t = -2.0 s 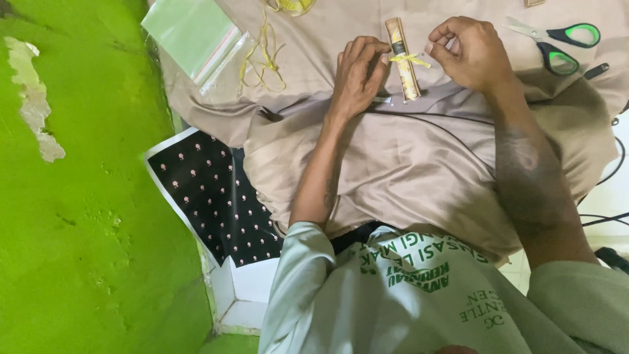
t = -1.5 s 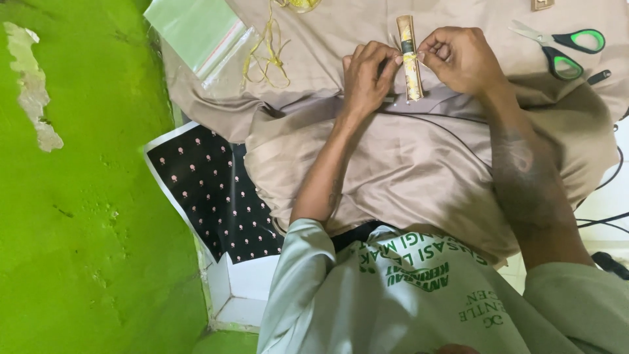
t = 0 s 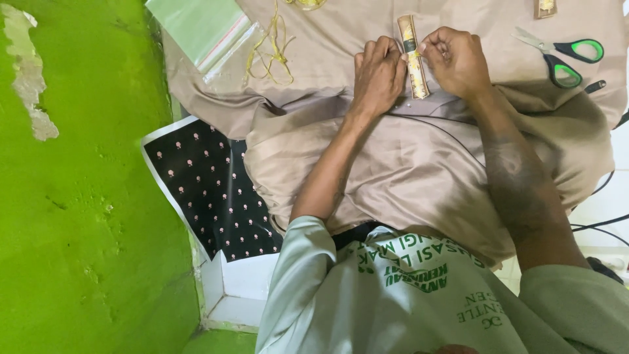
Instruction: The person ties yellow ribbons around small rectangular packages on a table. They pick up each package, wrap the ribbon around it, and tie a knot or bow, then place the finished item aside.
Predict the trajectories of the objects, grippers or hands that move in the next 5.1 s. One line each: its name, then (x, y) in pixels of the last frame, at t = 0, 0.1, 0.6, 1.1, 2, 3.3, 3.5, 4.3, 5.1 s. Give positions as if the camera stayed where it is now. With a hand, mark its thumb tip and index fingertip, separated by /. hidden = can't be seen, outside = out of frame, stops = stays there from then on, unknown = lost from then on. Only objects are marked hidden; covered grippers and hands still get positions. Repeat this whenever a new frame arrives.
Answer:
left hand: (406, 57)/(400, 66) (405, 55)/(400, 63) (403, 65)/(394, 57) (396, 60)/(399, 70) (395, 68)/(394, 74) (395, 62)/(400, 66) (396, 62)/(399, 64) (400, 60)/(401, 63) (397, 70)/(398, 76)
right hand: (422, 45)/(424, 54) (431, 43)/(421, 49) (427, 63)/(424, 65) (433, 45)/(424, 55) (429, 42)/(423, 49) (430, 45)/(424, 54) (432, 49)/(425, 57) (432, 55)/(425, 47) (424, 44)/(419, 48)

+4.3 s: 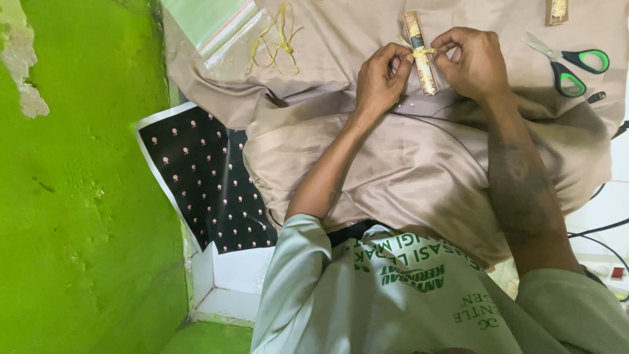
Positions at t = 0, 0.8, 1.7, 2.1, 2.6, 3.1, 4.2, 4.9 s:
slim gold package with yellow ribbon bow: (420, 53) (416, 55) (410, 55) (410, 59) (408, 61) (412, 61) (406, 61) (417, 57)
left hand: (410, 57)/(410, 61) (404, 68)/(405, 74) (404, 67)/(405, 70) (399, 72)/(398, 76) (401, 75)/(395, 83) (397, 71)/(399, 73) (392, 72)/(394, 84) (395, 113)/(380, 107)
right hand: (440, 55)/(434, 47) (433, 43)/(428, 47) (428, 51)/(428, 47) (427, 51)/(427, 49) (426, 52)/(427, 48) (432, 44)/(424, 40) (425, 45)/(422, 54) (420, 82)/(430, 75)

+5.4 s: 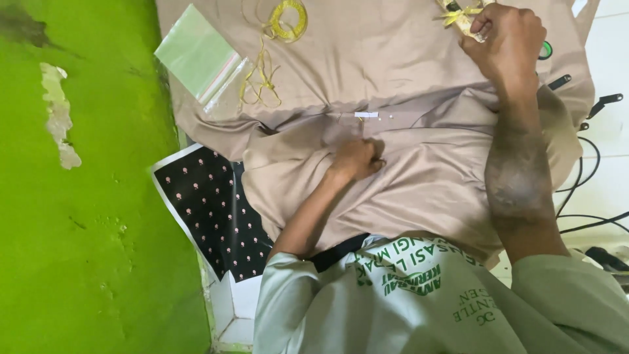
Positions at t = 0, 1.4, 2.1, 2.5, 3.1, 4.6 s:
slim gold package with yellow ribbon bow: (460, 17) outside outside stops
left hand: (385, 161)/(365, 164) (385, 156)/(373, 156) (387, 146)/(380, 146) (351, 270)/(437, 200) (320, 268)/(396, 164) (362, 79)/(342, 45)
right hand: (461, 36)/(474, 31) (489, 7)/outside (400, 135)/(395, 118) (395, 151)/(396, 145) (394, 148)/(397, 139) outside

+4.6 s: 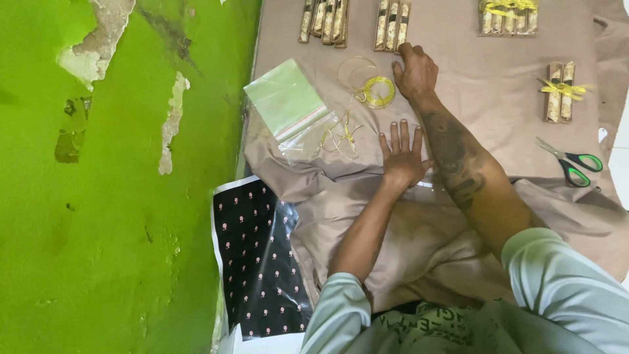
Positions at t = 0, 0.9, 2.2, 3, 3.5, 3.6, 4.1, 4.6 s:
slim gold package with black band: (403, 26) (423, 49) (453, 145) (453, 146) (452, 147) (452, 147) (453, 149) (455, 151)
left hand: (434, 159)/(418, 128) (432, 160)/(418, 128) (438, 148)/(437, 138) (441, 151)/(447, 146) (447, 153)/(449, 143) (446, 153)/(448, 146) (450, 154)/(449, 151) (450, 154)/(448, 154)
right hand: (396, 61)/(402, 50) (432, 74)/(439, 60) (479, 149)/(475, 143) (475, 152)/(470, 142) (472, 156)/(464, 149) (471, 156)/(463, 149) (471, 158)/(468, 154) (473, 161)/(471, 151)

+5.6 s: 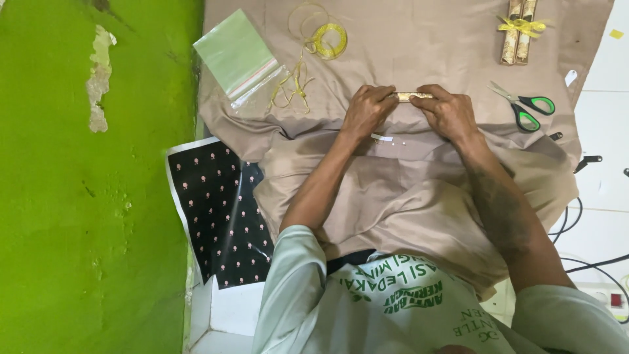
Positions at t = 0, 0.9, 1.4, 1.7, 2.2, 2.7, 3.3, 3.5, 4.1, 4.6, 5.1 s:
slim gold package with black band: (409, 97) (419, 78) (420, 78) (420, 78) (422, 78) (422, 76) (423, 75) (412, 83) (401, 103) (397, 106) (421, 76)
yellow ribbon piece: (291, 90) (290, 75) (303, 73) (351, 93) (365, 96) (376, 85) (375, 90) (384, 92) (394, 108) (402, 113) (407, 100)
left hand: (398, 101)/(399, 100) (300, 88)/(300, 87) (288, 61)/(288, 62) (337, 67)/(341, 66) (362, 99)/(341, 108) (370, 88)/(373, 82) (372, 95)/(378, 83) (383, 102)/(389, 80) (399, 115)/(406, 87) (395, 119)/(398, 80) (392, 107)/(396, 109)
right hand: (419, 104)/(411, 102) (430, 91)/(428, 85) (434, 93)/(430, 85) (432, 94)/(430, 84) (434, 93)/(432, 85) (435, 92)/(429, 87) (433, 90)/(429, 83) (424, 96)/(425, 85) (413, 115)/(410, 87) (410, 117)/(405, 95) (431, 94)/(436, 74)

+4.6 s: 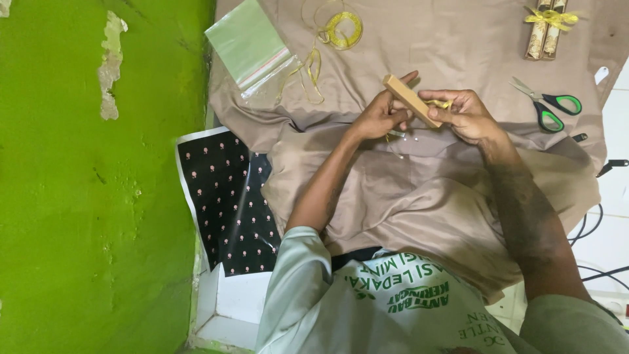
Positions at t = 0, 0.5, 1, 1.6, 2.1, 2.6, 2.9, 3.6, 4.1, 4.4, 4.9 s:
slim gold package with black band: (413, 101) (439, 70) (445, 68) (432, 76) (427, 75) (407, 90) (415, 80) (431, 74) stops
yellow ribbon piece: (418, 109) (424, 96) (424, 85) (415, 93) (417, 98) (433, 88) (422, 85) (418, 92) stops
left hand: (410, 115)/(416, 75) (407, 102)/(411, 105) (399, 89)/(397, 96) (395, 93)/(394, 103) (393, 102)/(396, 110) (391, 99)/(394, 108) (396, 101)/(392, 110) (399, 79)/(391, 101) (402, 84)/(391, 98) (396, 92)/(389, 100) (394, 91)/(386, 98)
right hand: (426, 114)/(421, 90) (449, 90)/(456, 69) (447, 88)/(489, 46) (437, 97)/(459, 59) (430, 96)/(442, 67) (417, 109)/(426, 79) (425, 98)/(433, 71) (435, 103)/(462, 55) (455, 148)/(475, 104) (450, 189)/(448, 166) (459, 213)/(459, 191)

